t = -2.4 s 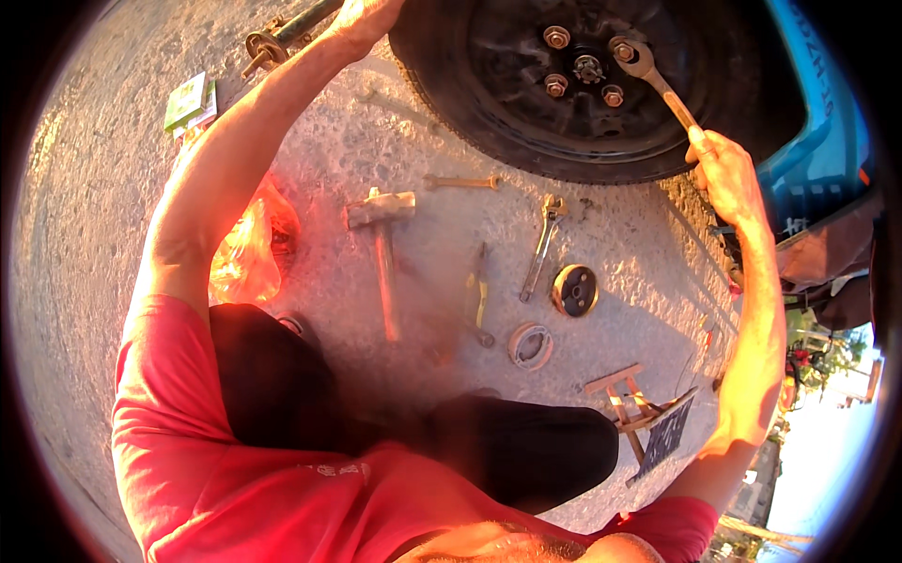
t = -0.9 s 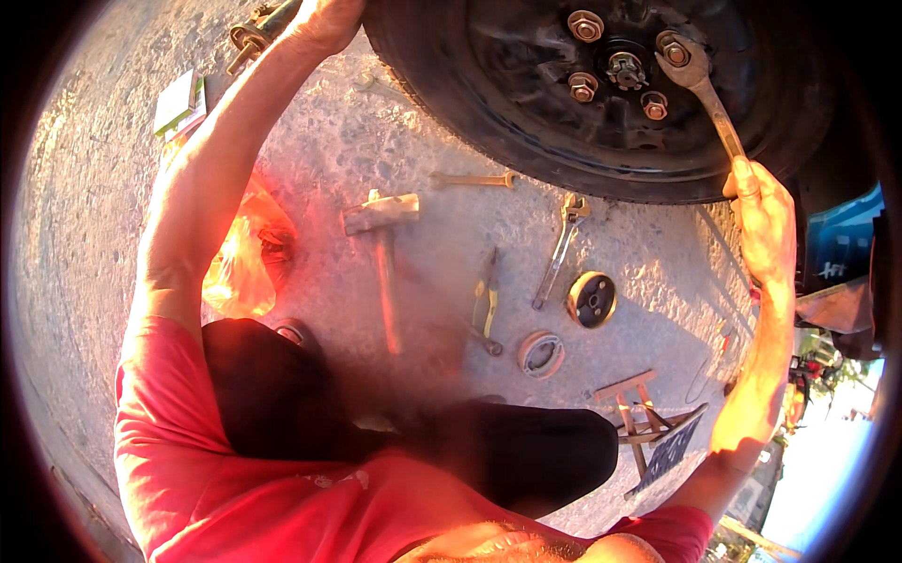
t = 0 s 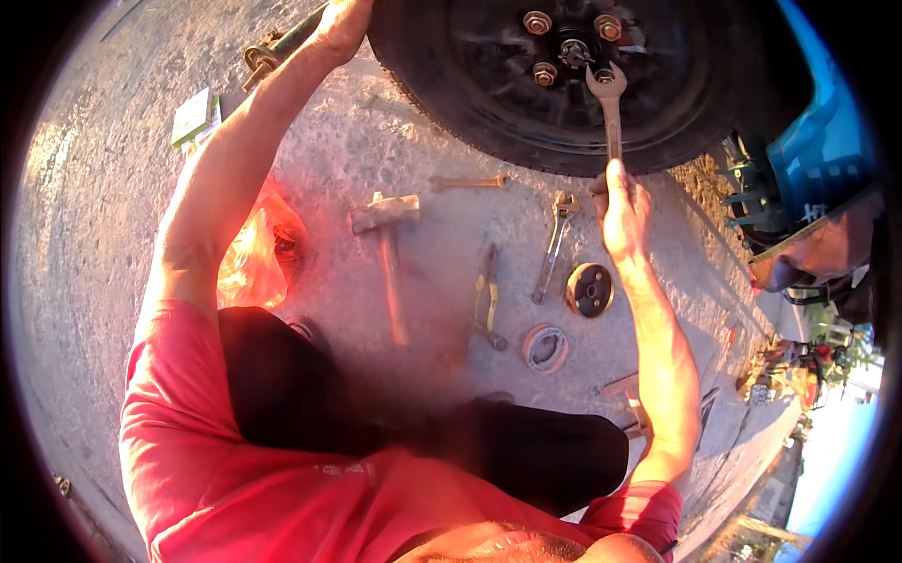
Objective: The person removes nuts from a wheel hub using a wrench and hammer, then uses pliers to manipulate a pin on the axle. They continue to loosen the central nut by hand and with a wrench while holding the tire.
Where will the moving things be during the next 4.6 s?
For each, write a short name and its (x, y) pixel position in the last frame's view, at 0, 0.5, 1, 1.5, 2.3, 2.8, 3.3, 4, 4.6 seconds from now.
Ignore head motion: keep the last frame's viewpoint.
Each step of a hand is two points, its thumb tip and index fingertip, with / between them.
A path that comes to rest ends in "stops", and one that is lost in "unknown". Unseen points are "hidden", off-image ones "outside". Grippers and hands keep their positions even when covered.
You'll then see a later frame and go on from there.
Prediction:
large open-end wrench: (612, 124) (642, 121) (651, 109) (587, 132) (570, 113) (561, 115) (551, 130) (581, 142) (570, 92)
flanged lug nut: (544, 73) (544, 73) (544, 73) (544, 73) (538, 74) (538, 72) (550, 80) (565, 82) (565, 82)
left hand: outside outside outside outside outside outside outside outside/(398, 7) outside
right hand: (615, 162)/(602, 189) (674, 157)/(685, 184) (686, 137)/(709, 165) (582, 162)/(562, 185) (590, 149)/(594, 171) (574, 149)/(571, 181) (553, 159)/(532, 188) (580, 169)/(573, 201) (569, 120)/(565, 156)

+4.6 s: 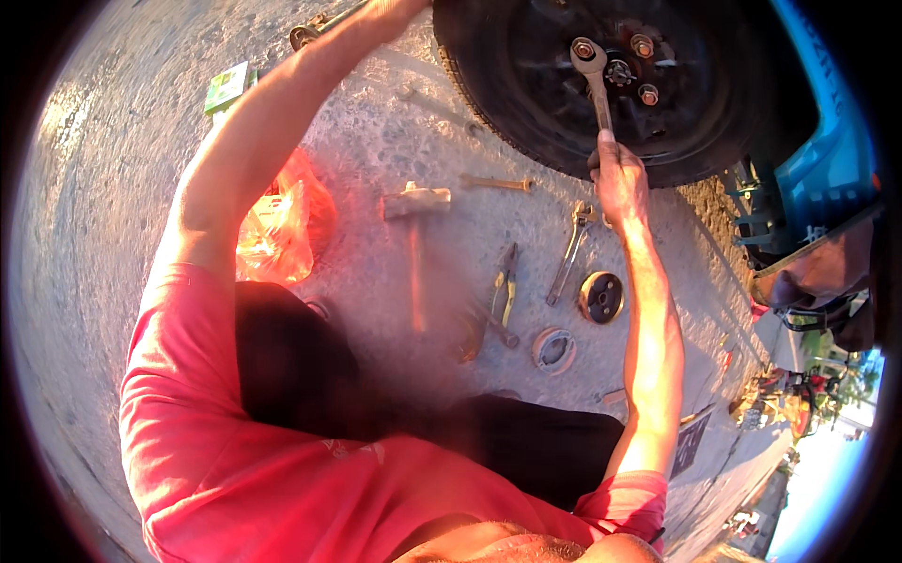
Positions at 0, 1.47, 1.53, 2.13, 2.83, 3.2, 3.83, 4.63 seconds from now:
large open-end wrench: (600, 101) (602, 93) (600, 93) (604, 111) (568, 112) (567, 139) (412, 270) (456, 270)
black wheel with tire: (615, 70) (609, 67) (607, 67) (608, 67) (602, 64) (598, 62) (586, 58) (554, 45)
flanged lug nut: (584, 51) (570, 50) (567, 49) (572, 47) (567, 49) (581, 83) stops
left hand: outside outside outside outside outside outside (439, 55)/(441, 57) outside
right hand: (598, 127)/(590, 160) (617, 123)/(624, 147) (617, 122)/(624, 147) (604, 165)/(606, 195) (557, 164)/(559, 181) (552, 196)/(553, 219) (450, 314)/(452, 304) (476, 305)/(483, 303)

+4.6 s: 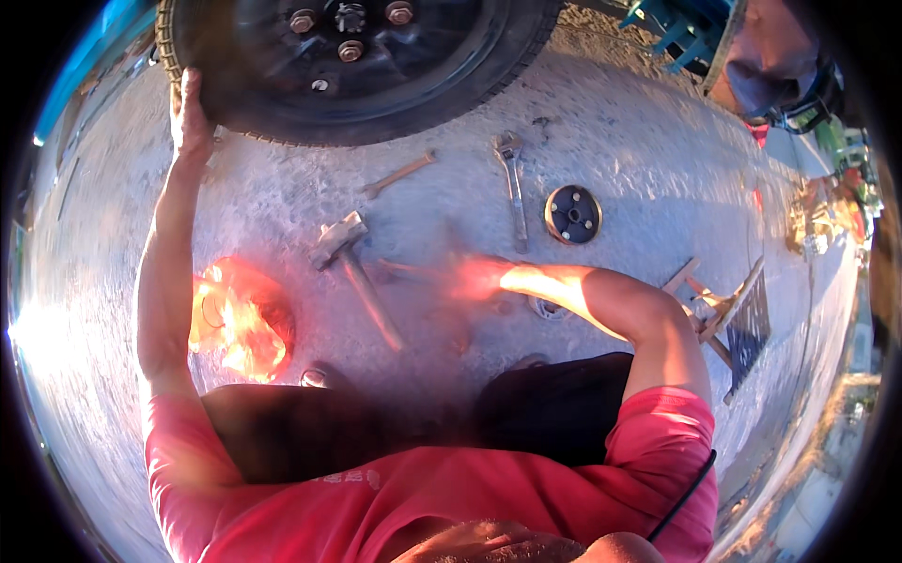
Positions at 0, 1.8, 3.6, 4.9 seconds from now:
large open-end wrench: (420, 272) (479, 59) (493, 59) (469, 4)
black wheel with tire: (352, 28) (357, 19) (374, 27) (362, 19)
left hand: (190, 70)/(197, 61) (184, 37)/(192, 6) (176, 52)/(187, 36) (188, 37)/(197, 13)
right hand: (454, 294)/(465, 287) (524, 105)/(535, 130) (546, 113)/(561, 124) (528, 38)/(550, 74)

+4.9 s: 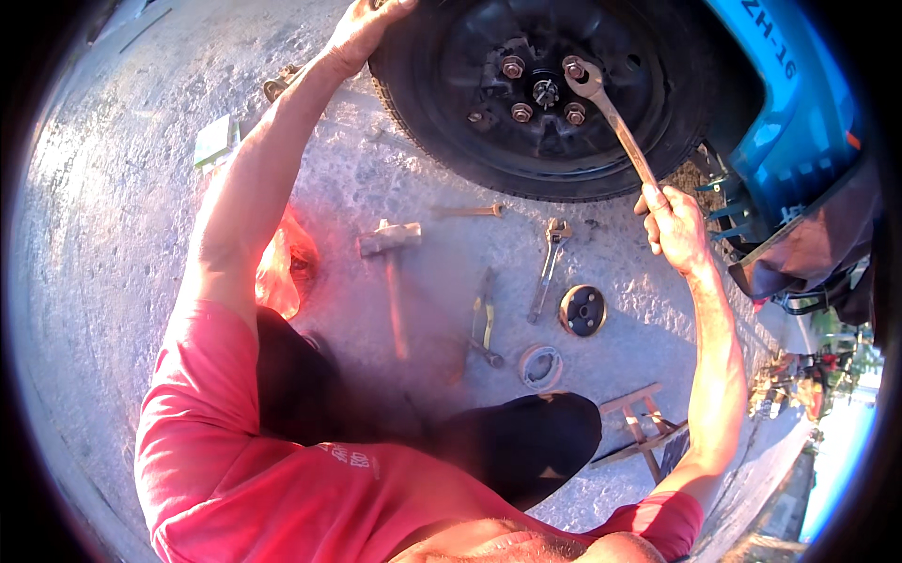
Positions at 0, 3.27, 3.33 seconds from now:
large open-end wrench: (622, 132) (546, 131) (543, 130)
right hand: (646, 185)/(643, 213) (559, 182)/(546, 214) (559, 183)/(546, 214)

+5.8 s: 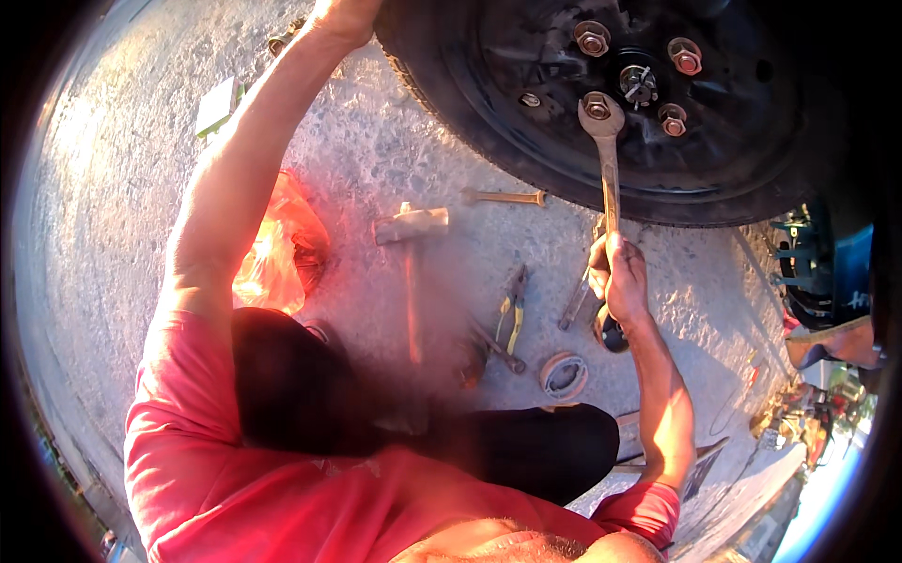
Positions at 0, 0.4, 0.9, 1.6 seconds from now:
large open-end wrench: (609, 175) (571, 177) (572, 167) (614, 270)
black wheel with tire: (634, 84) (622, 90) (595, 61) (631, 74)
flanged lug nut: (598, 107) (579, 108) (573, 95) (640, 119)
right hand: (613, 232)/(594, 262) (556, 231)/(552, 251) (563, 235)/(559, 254) (624, 336)/(616, 354)

